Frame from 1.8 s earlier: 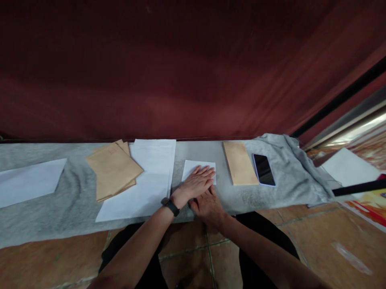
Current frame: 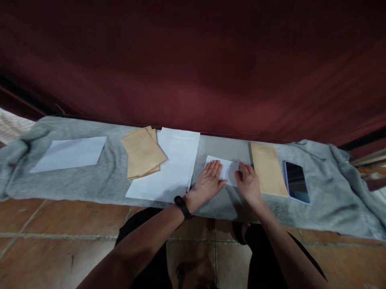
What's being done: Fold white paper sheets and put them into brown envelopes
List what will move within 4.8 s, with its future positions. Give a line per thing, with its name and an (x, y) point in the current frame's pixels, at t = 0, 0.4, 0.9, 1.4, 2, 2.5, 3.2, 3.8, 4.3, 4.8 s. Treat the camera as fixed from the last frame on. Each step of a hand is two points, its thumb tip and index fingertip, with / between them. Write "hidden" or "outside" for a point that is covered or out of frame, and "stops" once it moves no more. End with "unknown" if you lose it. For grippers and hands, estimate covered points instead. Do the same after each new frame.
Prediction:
folded white paper: (221, 171) (222, 171) (222, 170) (225, 160) (224, 171) stops
left hand: (225, 182)/(221, 166) (229, 187)/(225, 169) (234, 190)/(227, 169) (218, 155)/(227, 159) (209, 167)/(210, 158) (206, 170)/(206, 162) (208, 171)/(208, 165) (227, 180)/(220, 164) (222, 177)/(214, 161) (218, 174)/(213, 160)
right hand: (237, 172)/(239, 164) (238, 171)/(238, 168) (236, 171)/(239, 173) (241, 164)/(239, 160) (237, 167)/(234, 164) (228, 169)/(224, 162) (221, 178)/(224, 165) (227, 179)/(229, 167) (228, 180)/(234, 168) (222, 188)/(228, 173)

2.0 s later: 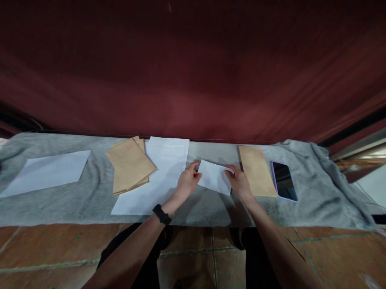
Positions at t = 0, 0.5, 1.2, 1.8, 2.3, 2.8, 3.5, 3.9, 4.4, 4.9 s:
left hand: (199, 175)/(200, 165) (197, 177)/(196, 169) (198, 178)/(198, 172) (218, 186)/(210, 170) (213, 183)/(205, 167) (209, 180)/(203, 167) (224, 208)/(222, 189) (222, 213)/(224, 201) (224, 214)/(223, 195) (216, 190)/(214, 175)
right hand: (227, 172)/(224, 168) (218, 174)/(214, 167) (212, 185)/(214, 171) (218, 185)/(220, 172) (219, 186)/(224, 173) (214, 195)/(219, 178) (224, 185)/(220, 176) (204, 189)/(198, 183) (205, 176)/(200, 170) (223, 167)/(215, 164)

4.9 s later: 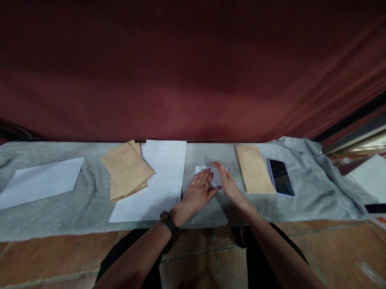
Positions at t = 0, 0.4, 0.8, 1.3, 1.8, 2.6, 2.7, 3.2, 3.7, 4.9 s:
left hand: (216, 191)/(213, 176) (217, 186)/(214, 172) (227, 193)/(229, 180) (227, 185)/(225, 171) (219, 180)/(219, 168) (208, 176)/(200, 163) (210, 181)/(204, 166) (207, 188)/(206, 173) (204, 184)/(203, 169) (213, 191)/(218, 178)
right hand: (221, 168)/(213, 164) (237, 163)/(224, 160) (240, 162)/(226, 159) (241, 164)/(229, 162) (228, 172)/(221, 167) (218, 178)/(217, 167) (219, 177)/(217, 167) (204, 184)/(201, 171) (208, 184)/(210, 171) (213, 193)/(214, 176)

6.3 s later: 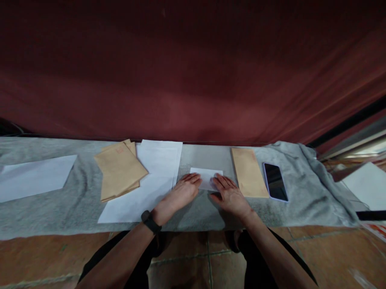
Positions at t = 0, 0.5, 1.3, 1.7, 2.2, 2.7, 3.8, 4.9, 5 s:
left hand: (196, 188)/(203, 184) (198, 172)/(196, 167) (192, 177)/(195, 165) (204, 182)/(205, 171) (207, 184)/(199, 169) (202, 182)/(195, 168) (203, 185)/(199, 171) (198, 176)/(200, 171) (199, 173)/(201, 173)
right hand: (214, 194)/(213, 180) (223, 174)/(221, 178) (208, 182)/(207, 171) (207, 187)/(205, 173) (212, 185)/(216, 172) (215, 186)/(220, 172) (208, 190)/(212, 176) (217, 176)/(215, 168) (218, 174)/(215, 169)

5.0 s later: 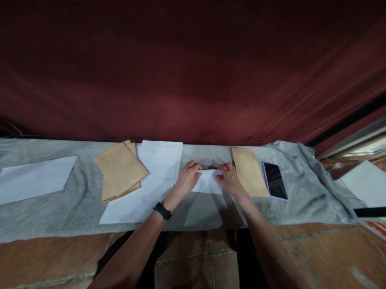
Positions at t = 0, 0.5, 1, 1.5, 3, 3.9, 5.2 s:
left hand: (199, 173)/(201, 172) (193, 187)/(201, 188) (199, 192)/(206, 180) (204, 188)/(199, 173) (214, 206)/(213, 189) (209, 196)/(206, 180) (203, 190)/(206, 175)
right hand: (218, 174)/(216, 168) (225, 189)/(215, 185) (212, 186)/(206, 177) (210, 189)/(213, 174) (207, 189)/(205, 175) (211, 191)/(213, 176) (203, 193)/(206, 177)

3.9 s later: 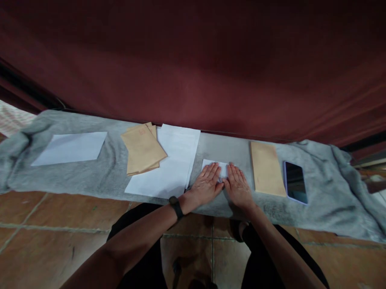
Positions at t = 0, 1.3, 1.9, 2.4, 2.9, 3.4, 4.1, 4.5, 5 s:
left hand: (222, 185)/(221, 169) (216, 178)/(221, 165) (212, 173)/(210, 160) (216, 182)/(221, 168) (216, 177)/(214, 162) (221, 180)/(216, 163) (225, 181)/(227, 168) (223, 177)/(220, 162) (215, 172)/(212, 158)
right hand: (224, 181)/(228, 167) (217, 181)/(221, 167) (228, 181)/(234, 168) (221, 182)/(223, 169) (225, 182)/(231, 169) (230, 182)/(235, 168) (231, 181)/(235, 168) stops

